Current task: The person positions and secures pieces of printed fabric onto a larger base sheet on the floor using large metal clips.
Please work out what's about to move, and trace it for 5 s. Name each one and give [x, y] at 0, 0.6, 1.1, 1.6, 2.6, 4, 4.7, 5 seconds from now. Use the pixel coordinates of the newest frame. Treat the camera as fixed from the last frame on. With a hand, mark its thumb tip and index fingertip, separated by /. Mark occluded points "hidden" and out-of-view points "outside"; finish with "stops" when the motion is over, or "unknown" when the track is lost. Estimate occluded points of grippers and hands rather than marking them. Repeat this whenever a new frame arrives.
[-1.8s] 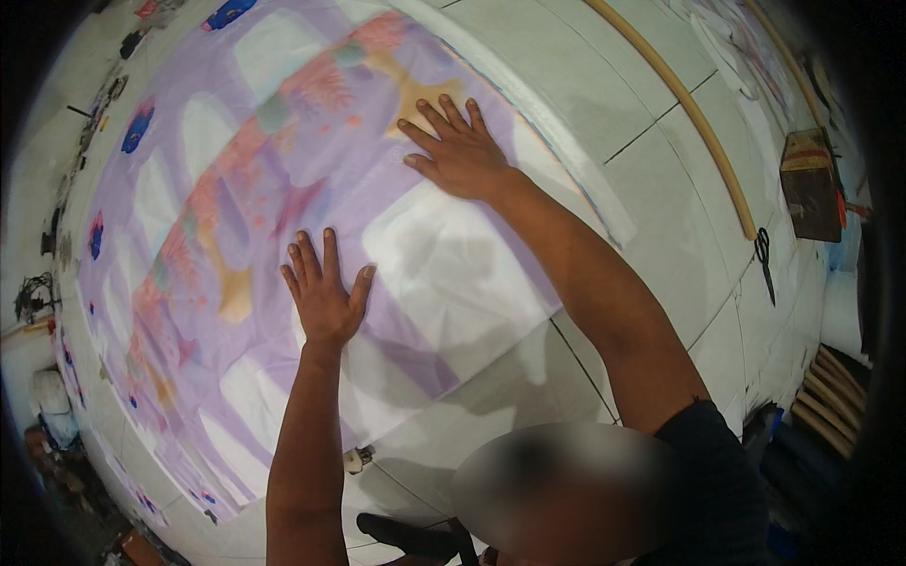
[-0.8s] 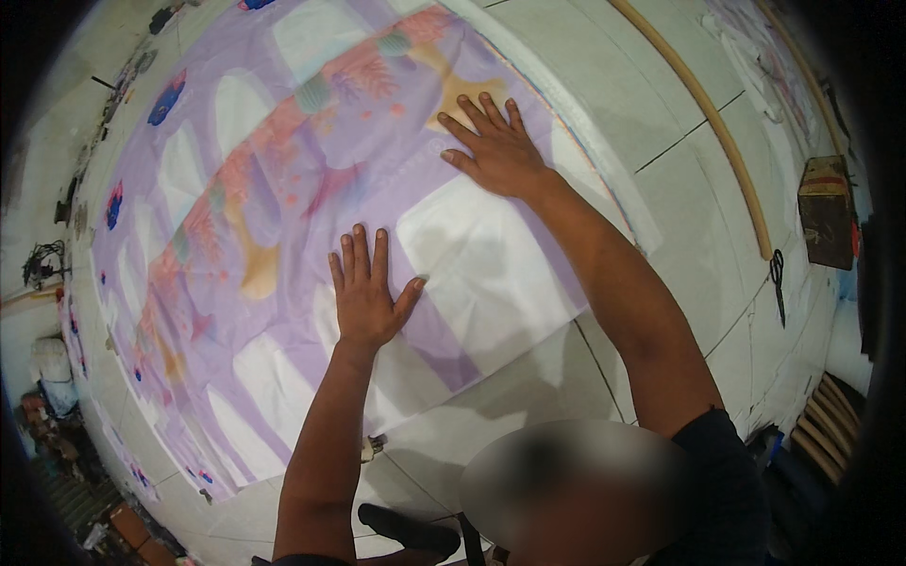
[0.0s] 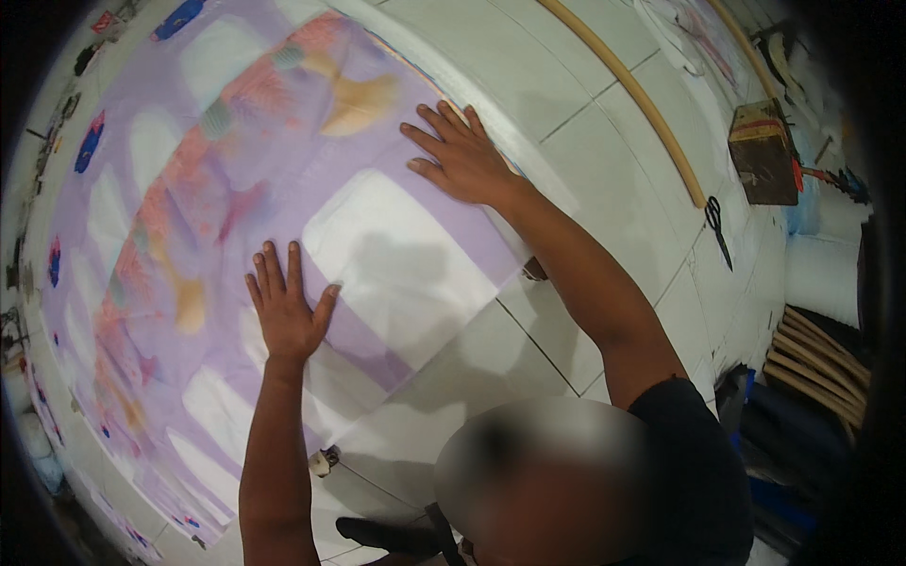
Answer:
large metal bulldog clip: [534, 267] [534, 267] [534, 267] [534, 267] [534, 267] [534, 267] [536, 260] [525, 288]
purple printed fabric piece with white arches and floral band: [255, 304] [254, 312] [248, 316] [243, 320] [254, 306] [259, 313] stops

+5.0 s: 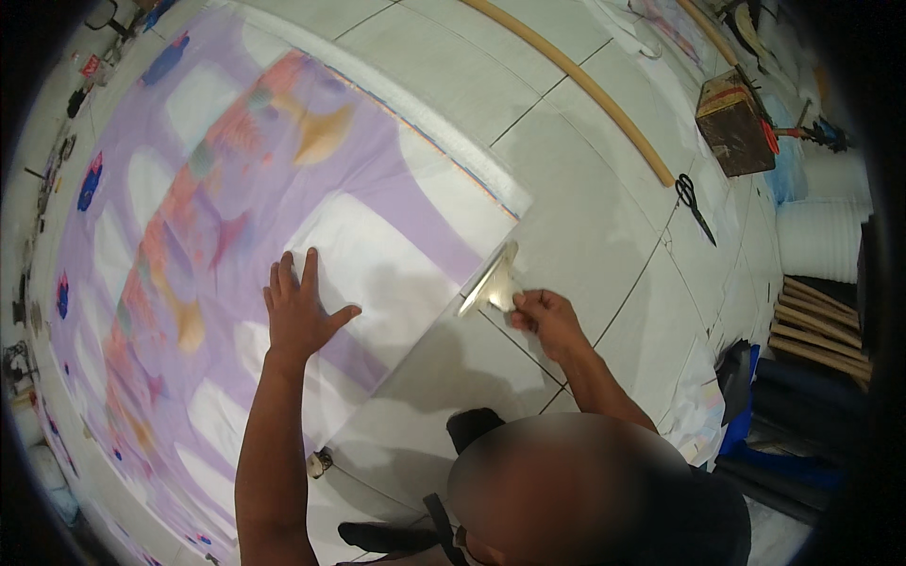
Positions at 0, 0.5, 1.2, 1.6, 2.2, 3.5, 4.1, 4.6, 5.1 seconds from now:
large metal bulldog clip: [493, 284] [461, 291] [456, 291] [460, 294] [493, 256] [451, 292] stops
left hand: [352, 310]/[309, 250] [353, 311]/[310, 250] [353, 311]/[310, 250] [352, 312]/[309, 252] [352, 311]/[309, 250] [356, 314]/[311, 254] [278, 316]/[236, 297] [212, 394]/[184, 369] [234, 471]/[206, 466]
right hand: [517, 296]/[514, 303] [480, 304]/[481, 308] [475, 306]/[477, 313] [479, 305]/[482, 310] [510, 273]/[507, 282] [360, 114]/[352, 103] [356, 109]/[347, 99] [346, 140]/[334, 118] [384, 314]/[367, 285]

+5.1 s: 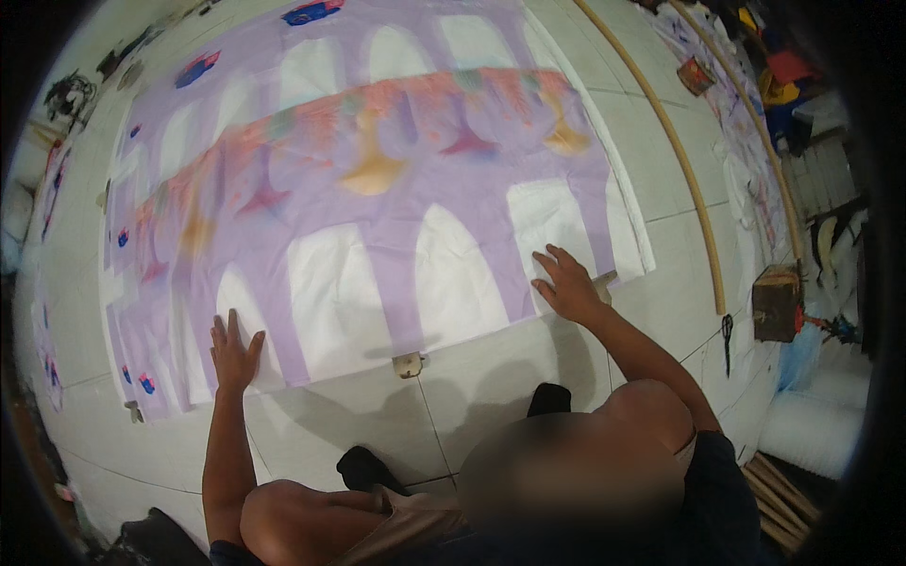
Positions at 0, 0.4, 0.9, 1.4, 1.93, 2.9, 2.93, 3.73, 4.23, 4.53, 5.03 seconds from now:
large metal bulldog clip: [408, 364] [408, 364] [408, 364] [408, 364] [410, 361] [388, 424] stops
left hand: [258, 336]/[228, 312] [254, 342]/[223, 319] [264, 364]/[234, 340] [262, 368]/[234, 344] [258, 363]/[232, 340] [261, 368]/[236, 346] [261, 369]/[237, 347] [266, 377]/[241, 355] unknown
right hand: [539, 280]/[540, 253] [536, 283]/[541, 251] [534, 283]/[538, 248] [529, 325]/[547, 316] [406, 361]/[421, 373] [447, 364]/[448, 342] [450, 358]/[449, 336] stops

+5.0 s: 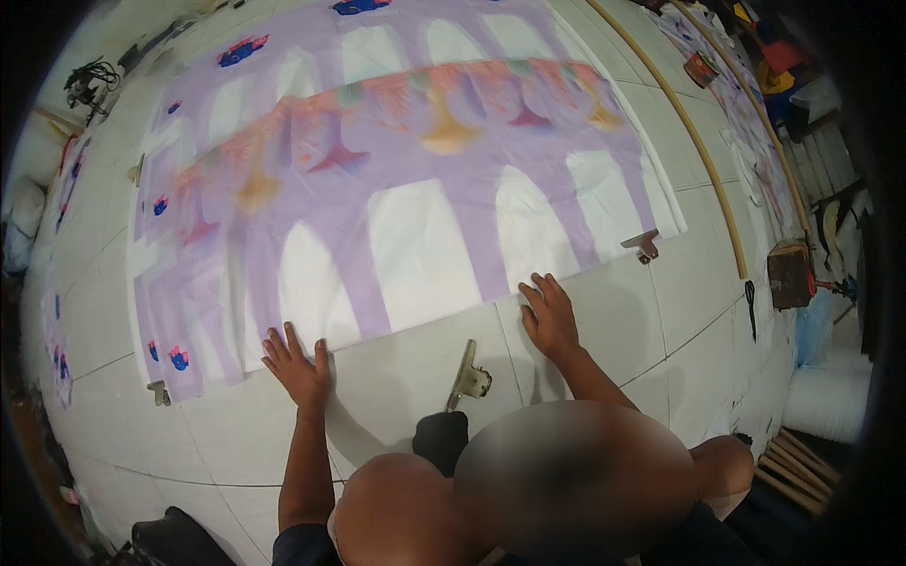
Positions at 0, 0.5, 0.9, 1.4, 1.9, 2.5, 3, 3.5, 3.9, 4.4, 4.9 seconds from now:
large metal bulldog clip: [469, 378] [471, 377] [456, 369] [422, 347] [415, 320] stops
left hand: [320, 343]/[286, 325] [322, 341]/[287, 323] [320, 343]/[286, 325] [321, 344]/[287, 326] [321, 344]/[287, 325] [316, 343]/[282, 326] outside outside outside unknown
right hand: [528, 310]/[524, 285] [485, 398]/[497, 387] [461, 378]/[476, 376] [441, 355]/[442, 365] [426, 337]/[421, 346] [452, 339]/[458, 356] [639, 419]/[647, 416] outside unknown

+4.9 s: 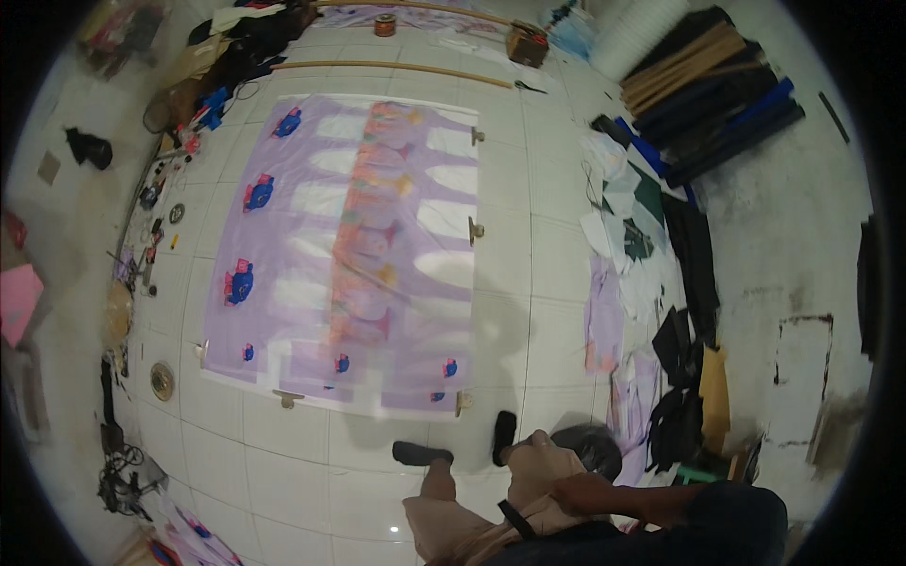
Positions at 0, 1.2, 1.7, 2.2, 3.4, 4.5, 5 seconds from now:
purple printed fabric piece with white arches and floral band: [405, 229] [398, 249] [400, 255] [401, 261] [398, 270] [405, 285] [403, 290]
left hand: [439, 551]/[432, 550] [363, 391]/[350, 376] [381, 399]/[367, 383] [393, 404]/[380, 388] [419, 415]/[408, 399] [439, 414]/[429, 396] [442, 413]/[428, 398]
right hand: [552, 502]/[557, 496] [431, 415]/[435, 394] [440, 419]/[444, 402] [443, 420]/[448, 404] [456, 347]/[458, 335] stops

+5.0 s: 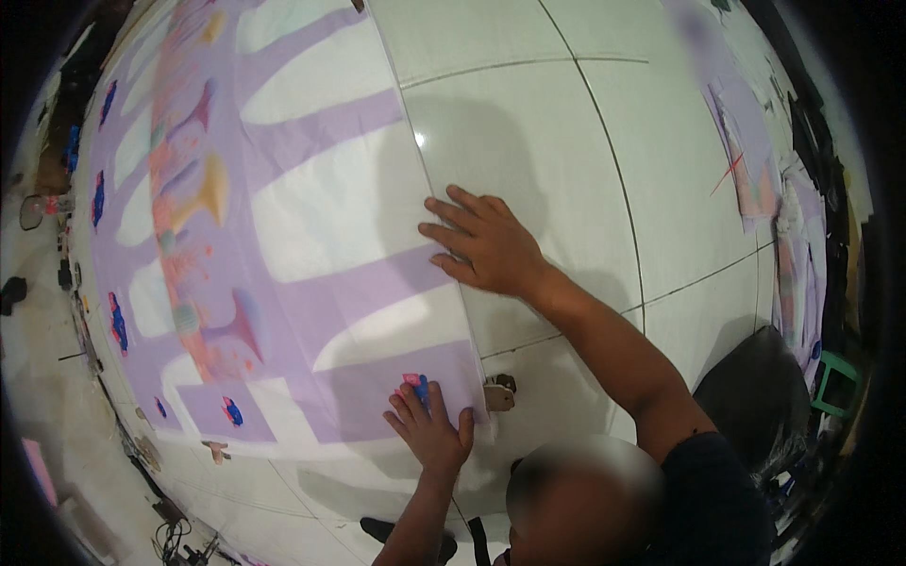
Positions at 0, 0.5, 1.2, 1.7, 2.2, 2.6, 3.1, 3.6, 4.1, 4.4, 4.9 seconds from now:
large metal bulldog clip: [498, 393] [498, 393] [498, 393] [497, 398] [506, 390] [478, 325] [474, 372] stops
purple printed fabric piece with white arches and floral band: [265, 184] [262, 164] stops
left hand: [466, 410]/[426, 385] [470, 407]/[434, 383] [471, 399]/[435, 372] [461, 392]/[431, 367] [459, 393]/[429, 368] [465, 390]/[431, 363] [457, 393]/[426, 365] [403, 409]/[375, 383] [258, 453]/[229, 434] [271, 437]/[249, 418] [258, 482]/[248, 483]
right hand: [439, 259]/[427, 229] [445, 259]/[433, 225] [494, 230]/[499, 212] [499, 395]/[510, 369] [528, 368]/[529, 370] [500, 308]/[502, 314] [492, 352]/[503, 343] [512, 365]/[533, 333] [493, 435]/[484, 407] [501, 438]/[492, 410] [530, 427]/[530, 401]

